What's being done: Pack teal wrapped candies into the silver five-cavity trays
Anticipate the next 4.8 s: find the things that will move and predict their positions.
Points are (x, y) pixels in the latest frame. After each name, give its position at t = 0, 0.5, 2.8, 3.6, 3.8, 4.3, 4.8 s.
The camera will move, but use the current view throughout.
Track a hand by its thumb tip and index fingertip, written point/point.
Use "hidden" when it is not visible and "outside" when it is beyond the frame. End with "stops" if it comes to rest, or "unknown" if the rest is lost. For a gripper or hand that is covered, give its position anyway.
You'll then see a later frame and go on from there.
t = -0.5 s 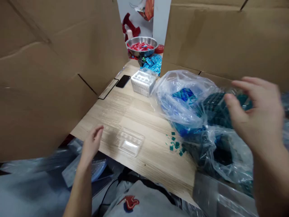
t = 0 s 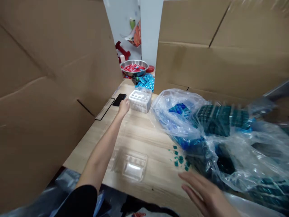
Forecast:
clear plastic cavity tray: hidden (139, 97) hidden (180, 170) (180, 173) (138, 145) (137, 137)
clear plastic cavity tray: hidden (140, 98) hidden (187, 176) (187, 178) (183, 166) (170, 156)
clear plastic cavity tray: hidden (139, 99) hidden (181, 172) (181, 175) (184, 169) (171, 159)
left hand: (133, 102)/(130, 100) (135, 93)/(132, 93) unknown
right hand: (184, 187)/(175, 179) (180, 181)/(175, 175) (174, 161)/(167, 147) (186, 187)/(180, 200) (184, 185)/(181, 193) (193, 175)/(189, 177) (176, 167)/(174, 169)

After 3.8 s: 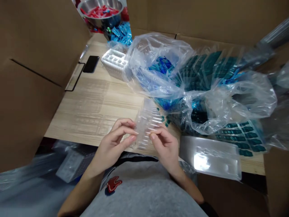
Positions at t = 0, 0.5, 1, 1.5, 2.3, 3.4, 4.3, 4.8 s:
clear plastic cavity tray: (147, 123) (119, 110) (119, 104) (115, 93) stops
clear plastic cavity tray: (149, 124) (157, 119) (143, 111) (127, 108) (111, 98) (117, 110) (112, 111) (112, 111)
clear plastic cavity tray: (149, 125) (159, 122) (146, 115) (133, 114) (151, 119) (145, 116) (141, 140) (137, 138)
left hand: (135, 136)/(138, 137) (104, 108)/(107, 110) (110, 106)/(111, 105) (125, 123)/(128, 125) (104, 115)/(106, 112) (118, 113)/(117, 105) (125, 147)/(126, 138) (103, 144)/(106, 141)
right hand: (150, 132)/(147, 138) (167, 126)/(164, 129) (149, 121)/(149, 123) (137, 119)/(130, 119) (167, 120)/(162, 126) (160, 116)/(161, 124) (146, 144)/(145, 131) (145, 131)/(143, 126)

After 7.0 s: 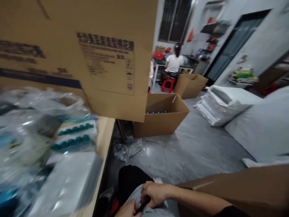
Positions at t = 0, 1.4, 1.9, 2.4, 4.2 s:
left hand: outside/(139, 213) outside outside unknown

